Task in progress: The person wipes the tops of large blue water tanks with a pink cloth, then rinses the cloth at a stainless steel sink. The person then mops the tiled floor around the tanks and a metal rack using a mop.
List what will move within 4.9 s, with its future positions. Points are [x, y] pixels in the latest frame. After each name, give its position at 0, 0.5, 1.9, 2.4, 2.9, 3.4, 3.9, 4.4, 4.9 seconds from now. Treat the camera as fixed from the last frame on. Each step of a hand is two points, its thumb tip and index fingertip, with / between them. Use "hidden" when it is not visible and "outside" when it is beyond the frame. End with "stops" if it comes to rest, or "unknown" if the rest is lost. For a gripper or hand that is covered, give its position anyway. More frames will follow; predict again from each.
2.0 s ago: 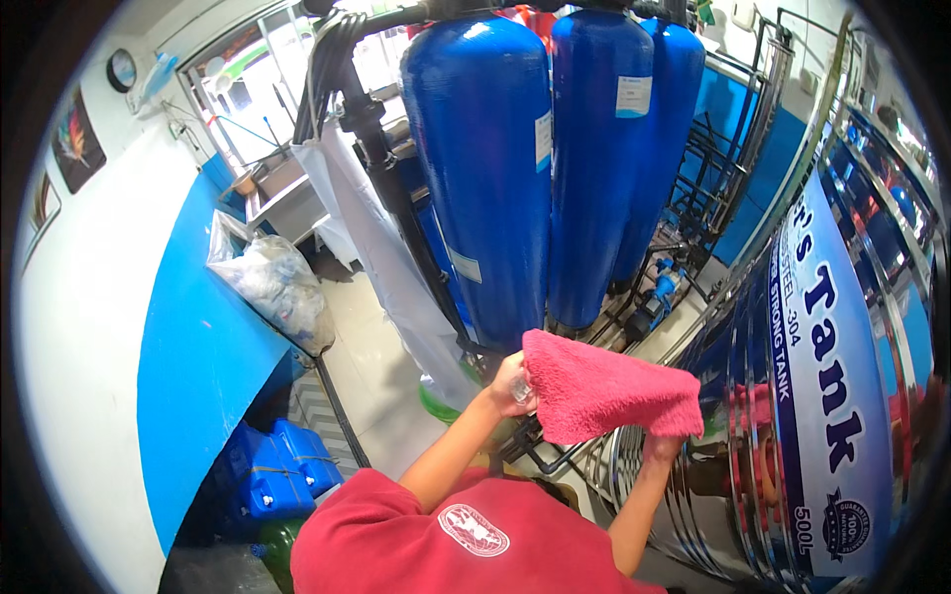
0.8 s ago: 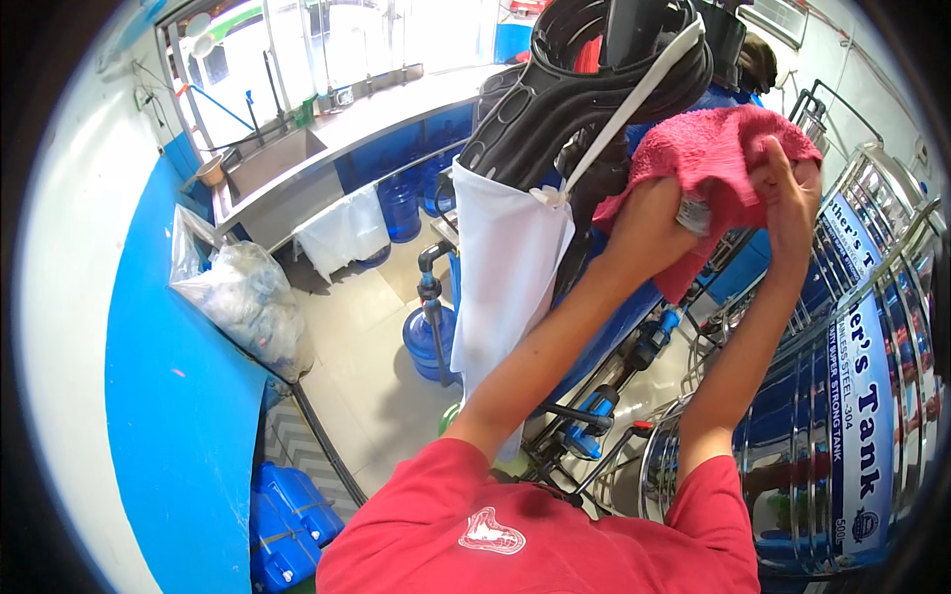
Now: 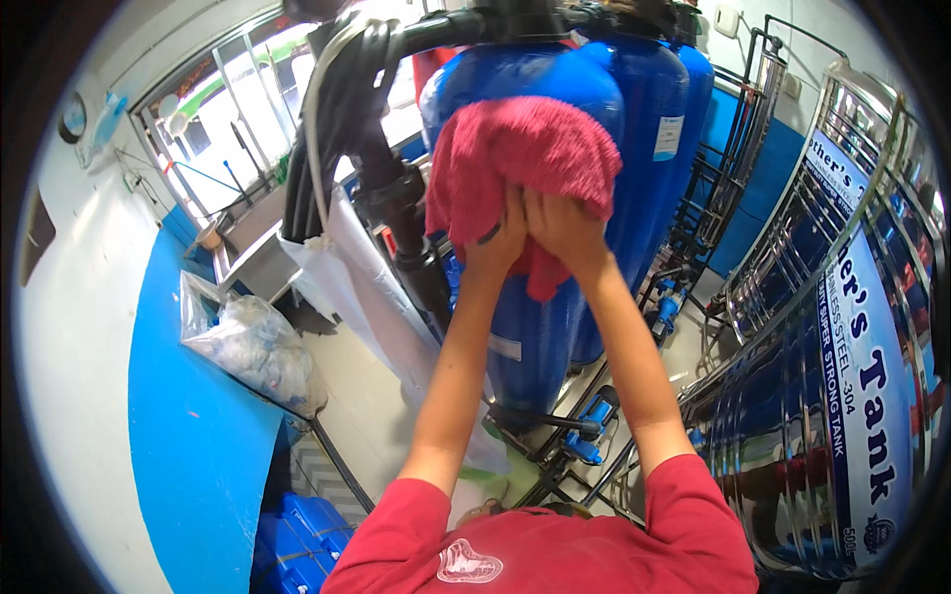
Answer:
pink cloth: [520, 166] [526, 90] [540, 152] [498, 202] [418, 278] [477, 361] [505, 315] [490, 357] [539, 213]
left hand: [514, 201]/[504, 168] [507, 126]/[503, 87] [543, 223]/[526, 191] [506, 270]/[454, 251] [447, 296]/[419, 276] [488, 378]/[469, 361] [500, 343]/[477, 315] [494, 380]/[483, 358] [547, 275]/[534, 233]
right hand: [524, 198]/[522, 169] [521, 118]/[528, 106] [523, 168]/[527, 108] [500, 216]/[483, 175] [416, 281]/[414, 245] [466, 368]/[464, 349] [464, 319]/[484, 284] [472, 359]/[477, 343] [528, 252]/[537, 203]

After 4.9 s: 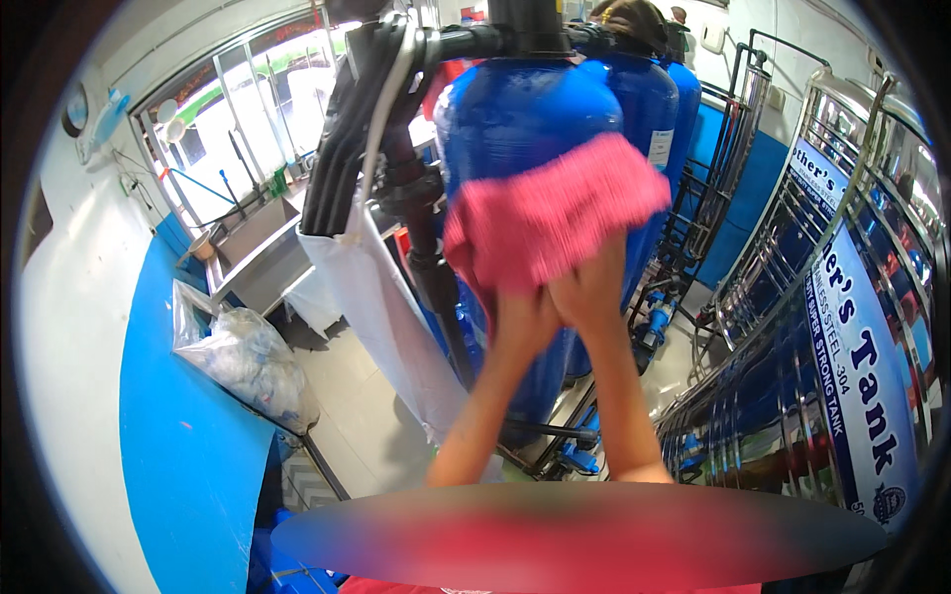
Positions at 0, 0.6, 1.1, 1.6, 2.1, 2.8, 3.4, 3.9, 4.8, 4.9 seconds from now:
pink cloth: [547, 215] [543, 129] [554, 209] [555, 326] [537, 96] [545, 300] [567, 288] [559, 155] [516, 187] [515, 192]
left hand: [554, 276]/[541, 236] [578, 107]/[552, 91] [565, 250]/[550, 206] [552, 354]/[548, 323] [528, 66]/[491, 47] [550, 336]/[535, 307] [575, 325]/[569, 296] [544, 176]/[520, 142] [446, 161]/[445, 160] [458, 166]/[451, 163]
right hand: [540, 251]/[546, 206] [546, 86]/[543, 84] [555, 208]/[586, 163] [565, 318]/[561, 303] [536, 38]/[548, 42] [537, 303]/[544, 276] [575, 287]/[569, 270] [519, 158]/[542, 107] [442, 126]/[449, 105] [435, 123]/[441, 106]

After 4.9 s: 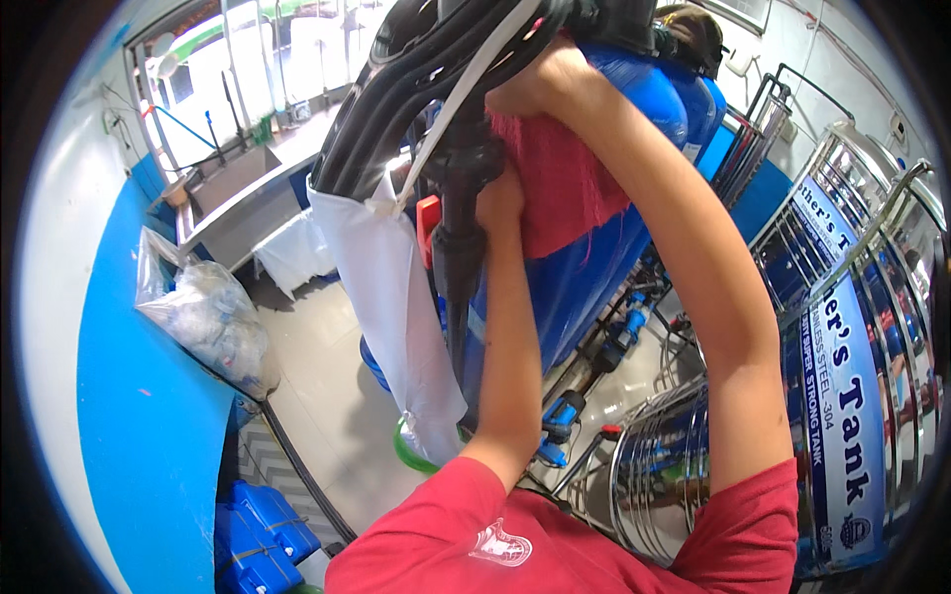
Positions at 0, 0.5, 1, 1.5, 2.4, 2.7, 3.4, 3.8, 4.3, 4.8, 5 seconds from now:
pink cloth: [553, 178] [549, 235] [506, 341] [539, 301] [557, 333] [607, 240] [613, 148] [594, 221] [597, 302] [490, 264] [548, 283]
left hand: [498, 138]/[484, 133] [545, 296]/[504, 255] [509, 380]/[496, 354] [533, 341]/[504, 306] [560, 366]/[568, 340] [578, 295]/[571, 266] [585, 255]/[582, 188] [579, 288]/[572, 229] [583, 347]/[551, 314] [522, 388]/[482, 337] [512, 408]/[481, 341]
right hand: [480, 85]/[487, 68] [517, 214]/[497, 185] [495, 373]/[496, 364] [524, 326]/[518, 295] [573, 291]/[600, 272] [603, 210]/[638, 181] [593, 89]/[608, 59] [572, 191]/[579, 163] [600, 275]/[597, 248] [499, 256]/[504, 227] [538, 241]/[550, 216]

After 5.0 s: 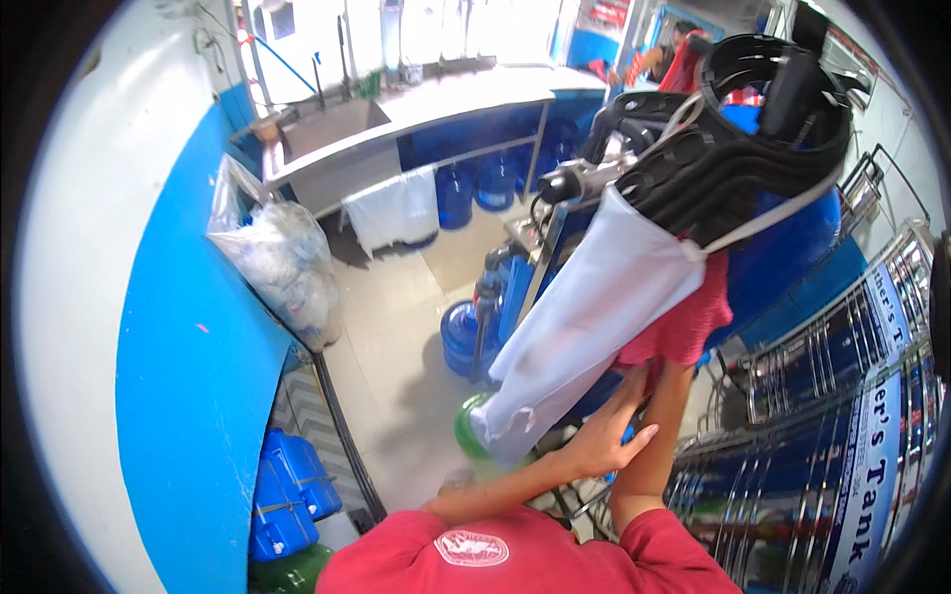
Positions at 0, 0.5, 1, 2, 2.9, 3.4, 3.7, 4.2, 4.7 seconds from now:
pink cloth: [687, 319] [711, 349] [634, 359] [853, 307] [789, 165] [790, 171] [803, 208] [792, 223] [771, 253]
left hand: [651, 430]/[641, 365] [605, 464]/[624, 414] [565, 483]/[564, 469] [763, 276]/[777, 238] unknown
right hand: [690, 280]/[700, 257] [720, 292]/[734, 273] [627, 323]/[637, 308] [843, 264]/[845, 251] [795, 121]/[797, 109] [805, 140]/[808, 141] [833, 189]/[835, 187] [785, 197]/[802, 172] [793, 219]/[784, 216]

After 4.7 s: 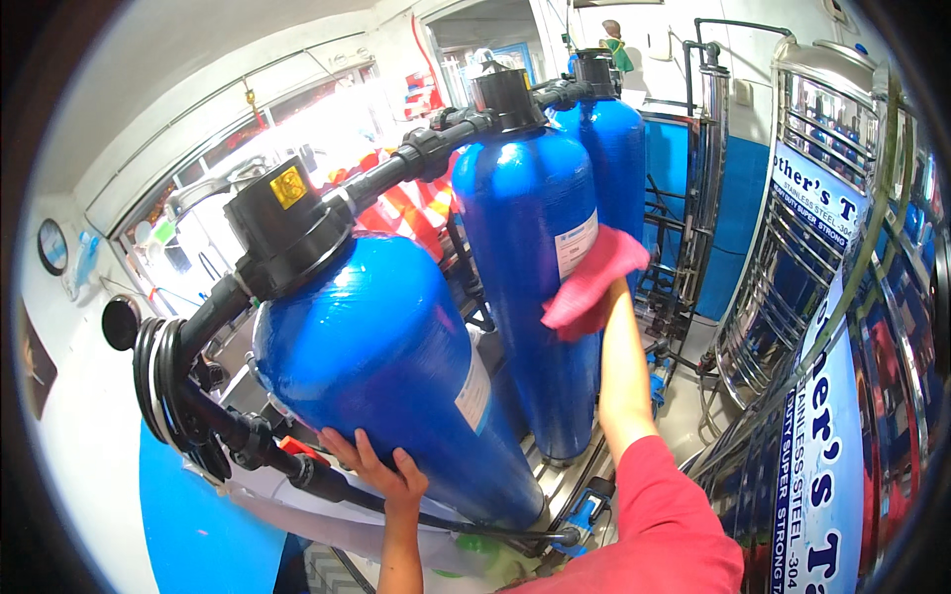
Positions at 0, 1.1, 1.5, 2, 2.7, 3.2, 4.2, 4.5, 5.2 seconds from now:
pink cloth: [594, 279] [560, 125] [552, 116] [523, 189] [499, 268] [471, 419] [448, 492] [509, 559] [509, 559]
left hand: [394, 448]/[351, 426] [411, 447]/[377, 424] [415, 446]/[384, 423] [417, 442]/[391, 420] [416, 432]/[384, 409] [501, 536]/[503, 528] [441, 561]/[458, 542] [476, 569]/[482, 564] outside
right hand: [595, 221]/[590, 223] [515, 83]/[516, 62] [496, 81]/[495, 61] [464, 133]/[459, 121] [367, 294]/[342, 247] [394, 487]/[388, 435] [414, 488]/[398, 480] [484, 500]/[473, 493] [530, 583]/[530, 583]

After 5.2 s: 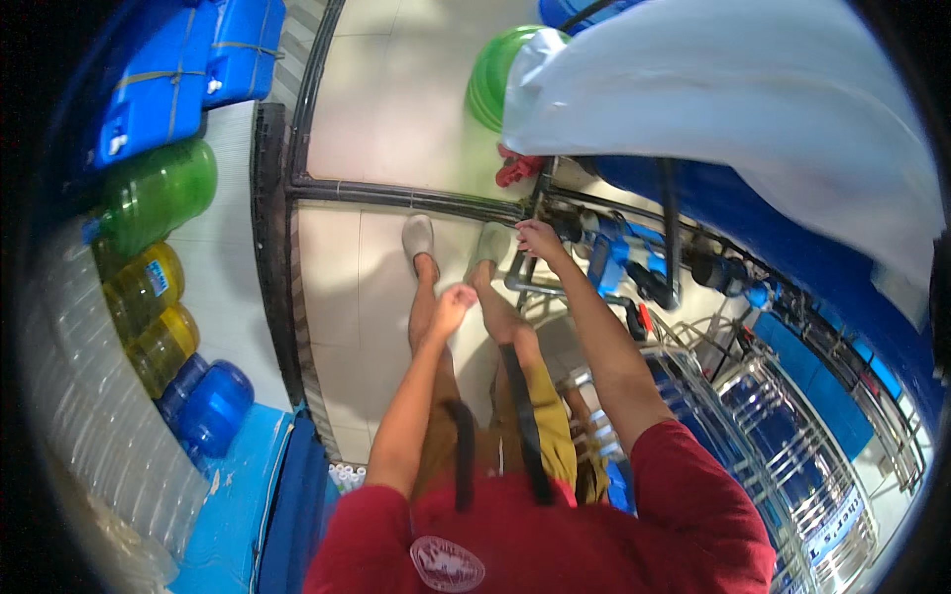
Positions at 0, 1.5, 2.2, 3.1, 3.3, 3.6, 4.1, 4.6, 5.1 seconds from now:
pink cloth: [517, 165] [522, 337] hidden hidden [878, 300] [867, 456] hidden hidden hidden
left hand: [467, 292]/[474, 291] [409, 287]/[467, 262] unknown
right hand: [522, 228]/[516, 224] [646, 376]/[642, 351] unknown

